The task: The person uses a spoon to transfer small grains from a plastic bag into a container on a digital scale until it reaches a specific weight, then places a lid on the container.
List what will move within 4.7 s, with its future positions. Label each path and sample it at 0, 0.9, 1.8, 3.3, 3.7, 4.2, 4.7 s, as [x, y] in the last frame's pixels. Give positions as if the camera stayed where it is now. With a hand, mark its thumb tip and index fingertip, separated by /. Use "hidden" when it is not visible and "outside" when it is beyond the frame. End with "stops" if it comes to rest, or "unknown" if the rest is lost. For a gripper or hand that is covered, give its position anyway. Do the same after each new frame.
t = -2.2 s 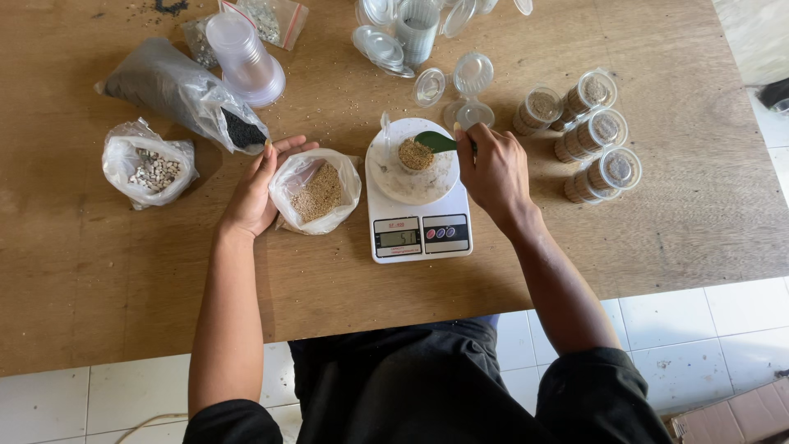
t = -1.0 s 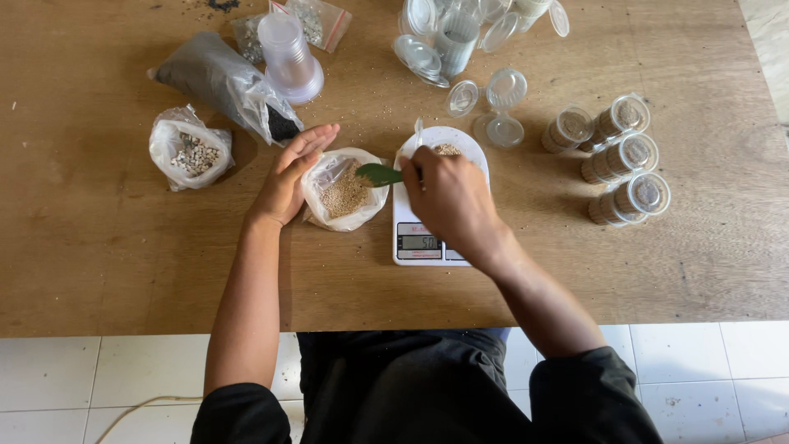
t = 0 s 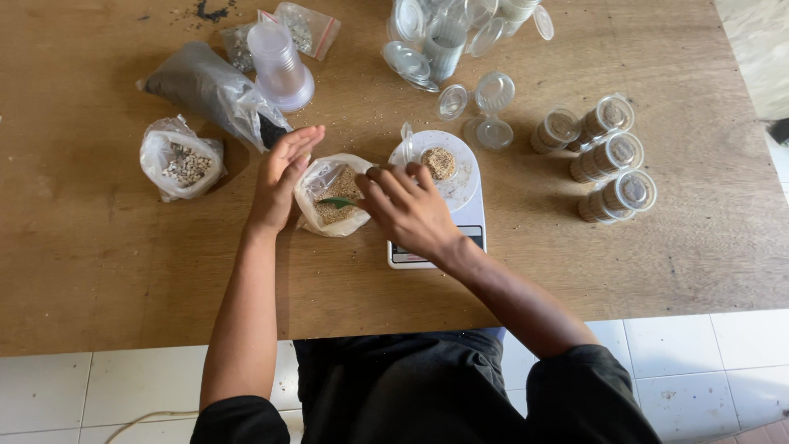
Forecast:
left hand: [308, 158]/[318, 127] [352, 184]/[347, 155] [457, 201]/[431, 171] [426, 161]/[428, 131] [419, 169]/[423, 143] [414, 164]/[422, 143] [424, 168]/[424, 138]
right hand: [357, 198]/[358, 177] [432, 189]/[454, 147] [442, 190]/[464, 148] [434, 204]/[490, 113] [434, 206]/[486, 118] [428, 207]/[451, 157] [430, 196]/[449, 169]

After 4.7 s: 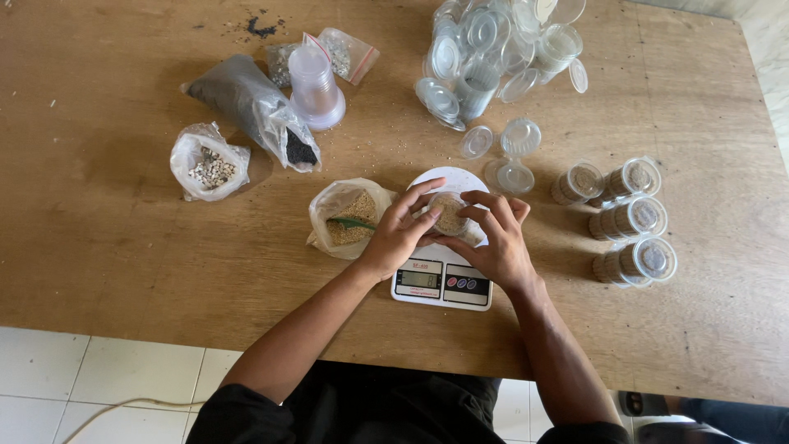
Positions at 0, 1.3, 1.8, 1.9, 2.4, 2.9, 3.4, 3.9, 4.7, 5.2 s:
left hand: [437, 208]/[441, 178] [435, 217]/[447, 195] [445, 220]/[460, 197] [446, 218]/[461, 194] [447, 218]/[454, 192] [443, 208]/[455, 200] [458, 229]/[464, 189] [447, 222]/[449, 179] [448, 219]/[463, 188] [456, 243]/[458, 190]
right hand: [438, 237]/[461, 213] [449, 258]/[465, 216] [472, 207]/[473, 201] [474, 204]/[473, 198] [469, 205]/[466, 205] [463, 208]/[461, 210] [473, 205]/[469, 209] [468, 212]/[462, 192] [475, 206]/[465, 196] [475, 205]/[465, 195]

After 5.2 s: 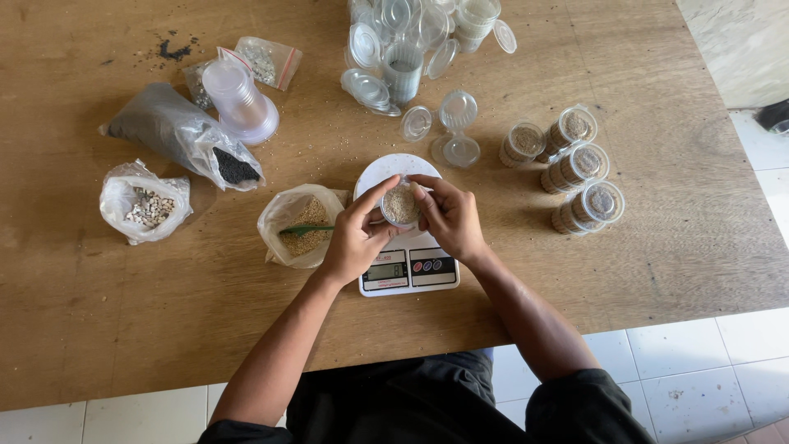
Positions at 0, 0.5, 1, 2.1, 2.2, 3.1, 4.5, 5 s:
clear plastic cup with hinged lid: [401, 205] [400, 202] [416, 196] [538, 128] stops
left hand: [407, 231]/[396, 178] [407, 229]/[398, 176] [400, 250]/[402, 174] [405, 225]/[408, 192] [405, 224]/[408, 192] [402, 221]/[409, 189] [451, 133]/[463, 94] [448, 137]/[462, 94]
right hand: [417, 189]/[406, 181] [418, 188]/[407, 180] [399, 227]/[417, 157] [519, 141]/[545, 114] [519, 141]/[547, 115] [468, 147]/[476, 138] [470, 100]/[472, 100] [472, 109]/[475, 103]

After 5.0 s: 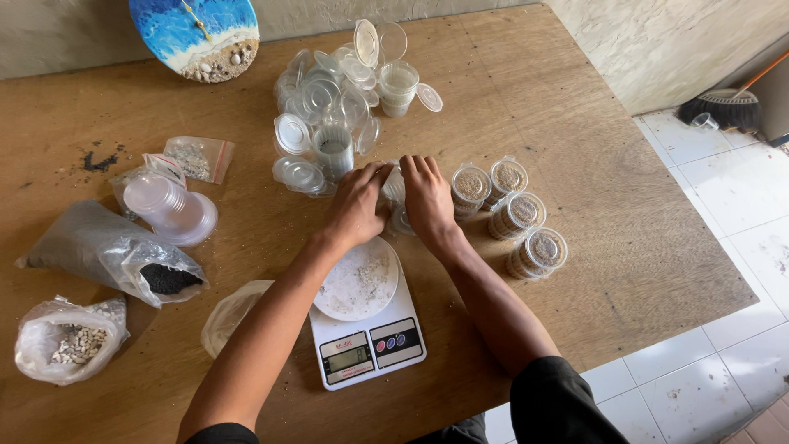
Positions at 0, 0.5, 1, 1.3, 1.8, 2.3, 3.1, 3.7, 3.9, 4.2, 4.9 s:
green plastic spoon: [256, 332] [256, 332] [256, 332] [256, 332] [256, 332] [256, 332] [256, 332] [243, 327] [254, 315] [260, 323] [257, 311]
clear plastic cup with hinged lid: [394, 183] [394, 185] [402, 180] [400, 186] [363, 226] [360, 276] [347, 295] [360, 269] [366, 264] [350, 283] [338, 295]
left hand: [387, 209]/[392, 166] [384, 207]/[388, 164] [367, 198]/[379, 166] [391, 237]/[343, 176] [347, 286]/[259, 240] [361, 314]/[310, 266] [325, 310]/[280, 267] [289, 313]/[259, 283] [301, 333]/[278, 308] [329, 305]/[302, 274] [339, 308]/[307, 269]
right hand: [406, 177]/[407, 173] [406, 177]/[408, 171] [420, 169]/[419, 156] [421, 183]/[417, 165] [388, 233]/[379, 216] [386, 266]/[381, 249] [261, 330]/[252, 334] [356, 298]/[324, 254] [276, 291]/[276, 293] [265, 293]/[271, 296] [259, 298]/[266, 290]

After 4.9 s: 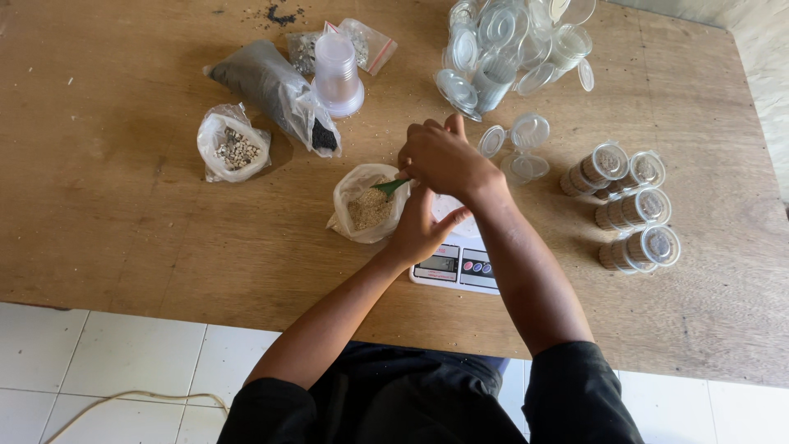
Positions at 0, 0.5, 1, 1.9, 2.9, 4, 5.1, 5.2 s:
green plastic spoon: [388, 186] [397, 178] [399, 171] [452, 153] [492, 186] [490, 173] stops
left hand: [470, 208]/[452, 166] [474, 204]/[456, 151] [475, 204]/[454, 148] [472, 203]/[456, 154] [461, 191]/[446, 141] [461, 192]/[447, 141] [451, 181]/[405, 125] [443, 179]/[398, 121]
right hand: [402, 173]/[407, 170] [413, 166]/[415, 161] [418, 159]/[417, 155] [476, 143]/[478, 142] [517, 180]/[514, 180] [522, 169]/[521, 182] stops

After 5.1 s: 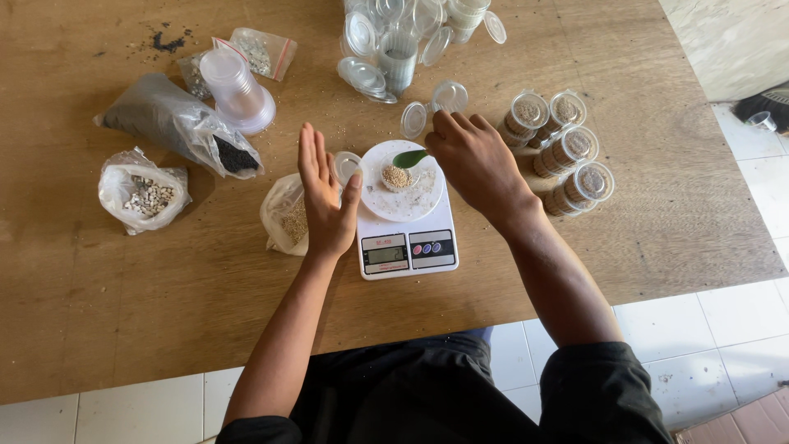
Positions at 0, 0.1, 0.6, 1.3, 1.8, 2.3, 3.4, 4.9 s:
green plastic spoon: [413, 157] [412, 158] [405, 151] [329, 192] [328, 211] [323, 210] [314, 213] [358, 159]
left hand: [359, 177]/[301, 131] [350, 177]/[288, 130] [274, 162]/[260, 139] [280, 202]/[255, 163] [275, 227]/[249, 160] [298, 259]/[263, 167] [269, 216]/[258, 170] [268, 196]/[263, 171]
right hand: [439, 146]/[443, 157] [434, 149]/[442, 155] [424, 143]/[438, 147] [367, 193]/[368, 205] [361, 221]/[361, 233] [348, 226]/[351, 236] [334, 212]/[340, 220] [384, 148]/[386, 162]

